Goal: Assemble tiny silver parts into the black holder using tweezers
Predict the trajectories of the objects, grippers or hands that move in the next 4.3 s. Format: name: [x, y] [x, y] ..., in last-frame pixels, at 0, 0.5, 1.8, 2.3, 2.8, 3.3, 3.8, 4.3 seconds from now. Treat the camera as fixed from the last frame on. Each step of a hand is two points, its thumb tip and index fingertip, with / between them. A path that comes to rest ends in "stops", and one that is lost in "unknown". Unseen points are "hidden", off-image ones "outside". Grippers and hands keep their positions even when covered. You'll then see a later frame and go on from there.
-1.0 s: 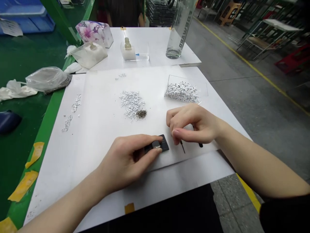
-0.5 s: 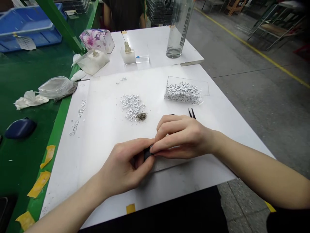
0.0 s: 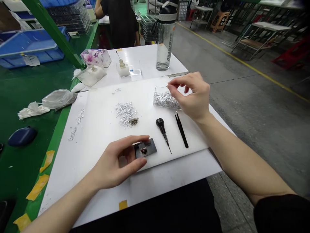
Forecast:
tiny silver part: hidden hidden hidden hidden [130, 148] [137, 150] [147, 149] [146, 150]
left hand: [145, 155]/[150, 140] [107, 121]/[114, 111] [106, 118]/[109, 113] [107, 119]/[107, 115] [131, 152]/[129, 134] [136, 152]/[128, 152] [143, 152]/[148, 143] [140, 147]/[145, 141]
right hand: [169, 86]/[168, 89] [171, 88]/[165, 90] [146, 126]/[142, 130] [144, 133]/[139, 137] [137, 155]/[128, 155] [138, 143]/[136, 144] [143, 136]/[136, 140] [143, 143]/[135, 145]

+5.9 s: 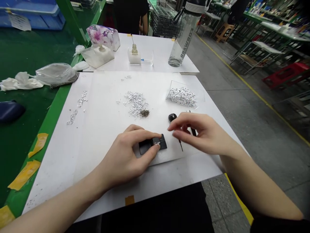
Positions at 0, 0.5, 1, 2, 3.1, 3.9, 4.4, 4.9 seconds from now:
black rectangular holder: [153, 144] [149, 146] [150, 145] [152, 145] [149, 141] stops
black tweezers: [193, 131] [193, 131] [193, 131] [193, 131] [209, 103] [173, 103] [170, 104] [169, 104]
left hand: [157, 146]/[163, 138] [158, 149]/[168, 146] [158, 147]/[167, 146] [154, 145]/[161, 135] [152, 142]/[158, 134] stops
right hand: [172, 132]/[169, 131] [159, 147]/[157, 149] [162, 144]/[158, 148] [180, 111]/[174, 113] [191, 87]/[191, 91] [155, 112]/[146, 110] [154, 114]/[148, 112] [154, 114]/[148, 112]

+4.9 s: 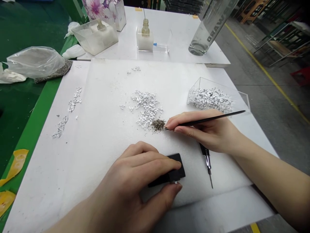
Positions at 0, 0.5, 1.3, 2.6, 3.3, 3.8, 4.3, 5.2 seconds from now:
black rectangular holder: [168, 172] [169, 174] [168, 181] [167, 181] [165, 182] [166, 178] stops
black tweezers: [204, 120] hidden [258, 178] [268, 188] hidden [215, 152] [210, 152] [215, 150]
left hand: [174, 182]/[186, 171] [174, 183]/[188, 174] [177, 185]/[185, 185] [178, 185]/[186, 185] [178, 186]/[193, 191] [177, 185]/[185, 173] [177, 186]/[184, 182] [178, 187]/[185, 177]
right hand: [176, 130]/[168, 128] [204, 130]/[196, 127] [200, 186]/[192, 189] [206, 194]/[194, 196] [199, 203]/[190, 209] [178, 144]/[169, 140] stops

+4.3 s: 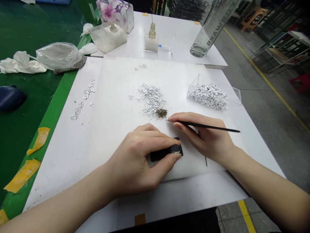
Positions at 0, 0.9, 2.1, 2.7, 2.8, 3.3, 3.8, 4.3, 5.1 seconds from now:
black tweezers: [203, 126] [207, 124] [245, 135] [245, 138] [245, 138] [246, 138] [246, 145] [242, 115] [199, 125]
left hand: [176, 155]/[182, 153] [177, 156]/[183, 149] [177, 154]/[184, 149] [178, 154]/[191, 157] [178, 154]/[191, 157] [178, 154]/[192, 156] [178, 154]/[192, 156] [178, 155]/[188, 151] [177, 154]/[182, 150]
right hand: [177, 127]/[169, 123] [178, 126]/[171, 122] [198, 155]/[189, 152] [195, 155]/[187, 151] [196, 156]/[187, 151] [198, 153]/[188, 152] [200, 160]/[188, 159] [198, 126]/[190, 126] [172, 126]/[165, 123]

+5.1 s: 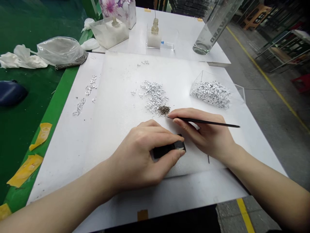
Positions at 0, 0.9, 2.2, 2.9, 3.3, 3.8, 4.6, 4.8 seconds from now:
black tweezers: [203, 122] [255, 144] [248, 140] [251, 137] [254, 151] [259, 129] [202, 124] [204, 124]
left hand: [181, 150]/[186, 147] [180, 150]/[192, 150] [181, 150]/[195, 153] [182, 149]/[196, 152] [180, 149]/[192, 152] [178, 150]/[187, 146] [180, 151]/[184, 142] [179, 150]/[184, 142]
right hand: [175, 122]/[168, 119] [204, 159]/[191, 153] [204, 155]/[194, 152] [203, 154]/[193, 151] [202, 159]/[192, 158] [202, 147]/[193, 147] [177, 122]/[169, 117] [178, 122]/[170, 118]

